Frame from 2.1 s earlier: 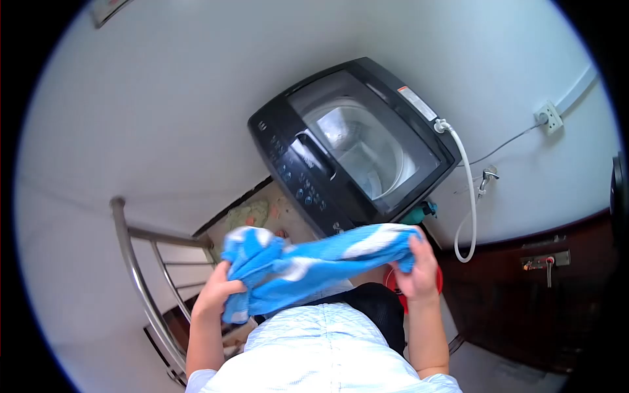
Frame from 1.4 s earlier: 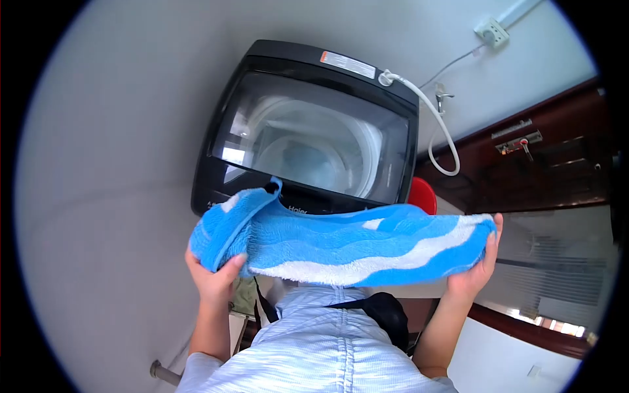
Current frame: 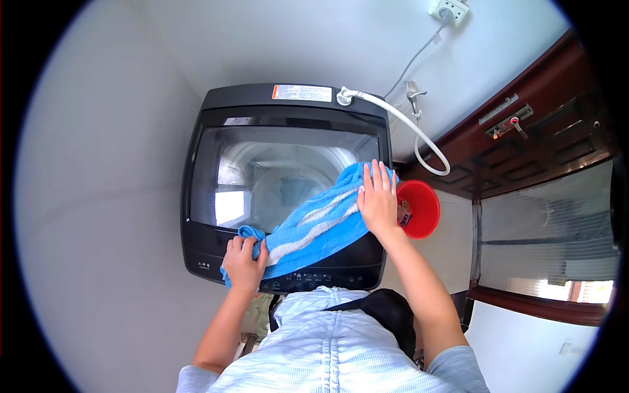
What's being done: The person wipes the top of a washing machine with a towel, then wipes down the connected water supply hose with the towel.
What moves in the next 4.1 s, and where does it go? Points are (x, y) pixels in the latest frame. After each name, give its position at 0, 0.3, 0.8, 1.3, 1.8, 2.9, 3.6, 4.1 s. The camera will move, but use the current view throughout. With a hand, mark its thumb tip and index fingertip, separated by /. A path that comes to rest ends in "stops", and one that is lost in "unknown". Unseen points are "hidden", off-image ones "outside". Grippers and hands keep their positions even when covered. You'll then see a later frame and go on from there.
blue and white striped towel: (313, 229) (314, 236) (329, 258) (325, 257) (335, 242) (326, 239) (325, 220) (319, 224)
left hand: (263, 243)/(255, 242) (262, 245)/(255, 243) (280, 267)/(272, 265) (284, 268)/(275, 257) (287, 270)/(275, 254) (289, 267)/(279, 254) (286, 266)/(276, 255) (274, 270)/(263, 257)
right hand: (360, 190)/(368, 165) (364, 219)/(363, 197) (397, 242)/(389, 232) (377, 221)/(393, 201) (408, 178)/(409, 172) (330, 184)/(332, 160) (325, 152)/(328, 133) (380, 148)/(388, 139)

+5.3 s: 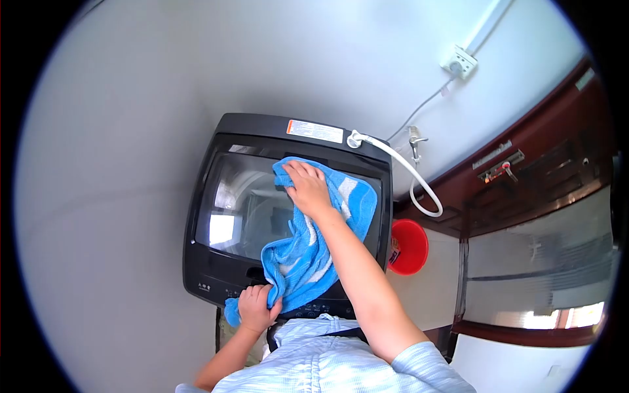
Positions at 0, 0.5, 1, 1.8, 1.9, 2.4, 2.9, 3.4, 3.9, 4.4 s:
blue and white striped towel: (311, 246) (322, 256) (337, 262) (335, 249) (335, 252) (347, 238) (347, 227) (340, 246) (345, 240) (346, 250)
left hand: (281, 299)/(272, 287) (281, 299)/(271, 288) (290, 297)/(284, 287) (293, 285)/(285, 277) (294, 284)/(286, 277) (305, 286)/(297, 277) (316, 281)/(307, 271) unknown
right hand: (289, 186)/(287, 166) (365, 200)/(374, 187) (393, 191)/(396, 186) (369, 180)/(382, 163) (372, 199)/(385, 180) (371, 162)/(378, 144) (375, 147)/(382, 135) (377, 208)/(392, 189) (375, 155)/(382, 144) (383, 193)/(381, 190)

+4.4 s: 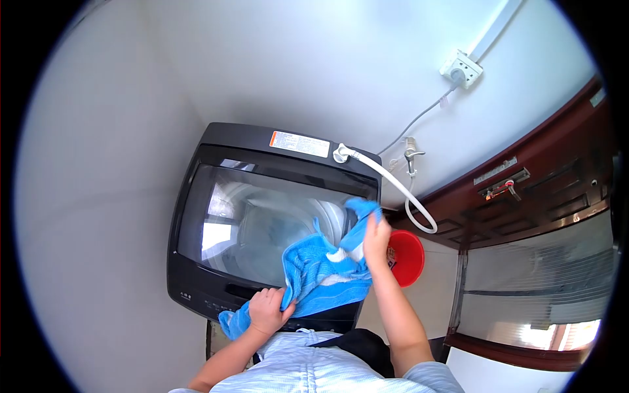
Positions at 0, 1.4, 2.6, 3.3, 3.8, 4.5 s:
blue and white striped towel: (322, 273) (315, 245) (314, 245) (317, 250) (315, 249) (318, 244)
right hand: (367, 215)/(366, 211) (340, 156)/(344, 146) (333, 157)/(337, 143) (346, 182)/(347, 166) (334, 177)/(336, 160) (341, 158)/(339, 144)

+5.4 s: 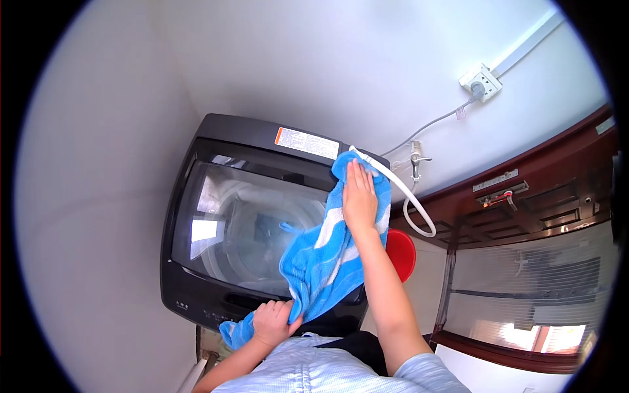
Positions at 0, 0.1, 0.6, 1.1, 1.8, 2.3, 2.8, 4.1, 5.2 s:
blue and white striped towel: (326, 259) (325, 258) (327, 255) (329, 253) (325, 258) (327, 258) (323, 267) (341, 250) (306, 281)
left hand: (300, 315)/(292, 304) (300, 315)/(293, 304) (299, 316)/(291, 305) (299, 315)/(291, 304) (300, 316)/(292, 305) (300, 316)/(293, 305) (300, 315)/(293, 303) (299, 311)/(290, 305) (252, 278)/(243, 278)
right hand: (348, 185)/(351, 164) (349, 188)/(357, 167) (359, 169)/(368, 148) (360, 183)/(363, 162) (349, 183)/(354, 166) (362, 176)/(366, 161) (376, 217)/(385, 197) (363, 170)/(369, 152) (357, 228)/(367, 210)

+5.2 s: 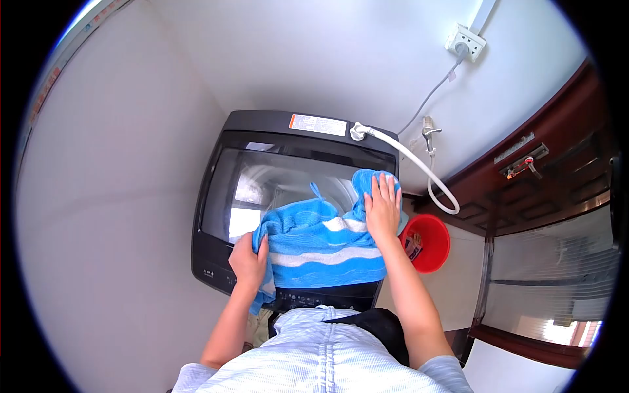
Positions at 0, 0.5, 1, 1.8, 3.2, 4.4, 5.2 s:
blue and white striped towel: (316, 244) (315, 243) (322, 243) (332, 249) (328, 250) (313, 267) (325, 254)
left hand: (266, 238)/(259, 240) (273, 239)/(263, 235) (274, 241)/(265, 237) (311, 256)/(303, 245) (311, 258)/(303, 248) (247, 277)/(247, 268) (313, 243)/(315, 222)
right hand: (367, 195)/(375, 178) (368, 209)/(363, 190) (377, 194)/(385, 175) (351, 193)/(354, 182) (344, 177)/(340, 168) (394, 200)/(396, 191) (399, 236)/(403, 228)

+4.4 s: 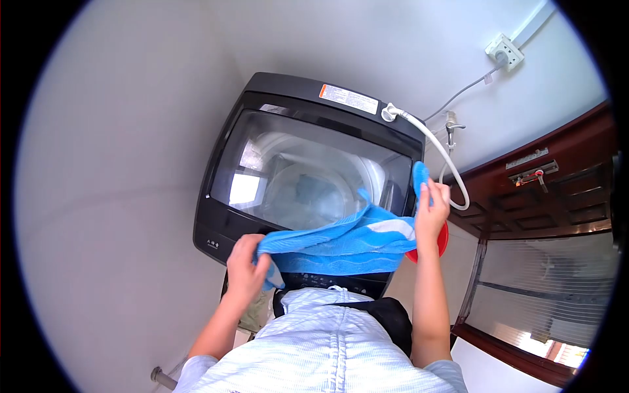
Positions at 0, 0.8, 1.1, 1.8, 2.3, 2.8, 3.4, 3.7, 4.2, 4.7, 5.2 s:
blue and white striped towel: (339, 246) (351, 233) (353, 232) (358, 210) (363, 227) (363, 220) (359, 217) (359, 212) (353, 239) (362, 224) (363, 220)
left hand: (264, 252)/(264, 242) (341, 220)/(347, 198) (349, 214)/(348, 189) (382, 179)/(389, 154) (364, 211)/(369, 186) (358, 188)/(367, 167) (362, 195)/(362, 168) (369, 175)/(367, 150) (349, 225)/(362, 213) (356, 206)/(366, 185) (352, 200)/(357, 176)
right hand: (425, 186)/(428, 178) (423, 223)/(428, 216) (406, 203)/(409, 192) (392, 178)/(398, 161) (394, 192)/(396, 179) (409, 174)/(412, 163) (390, 185)/(390, 166) (392, 172)/(393, 158) (376, 224)/(379, 211) (409, 154)/(413, 145) (420, 155)/(428, 146)

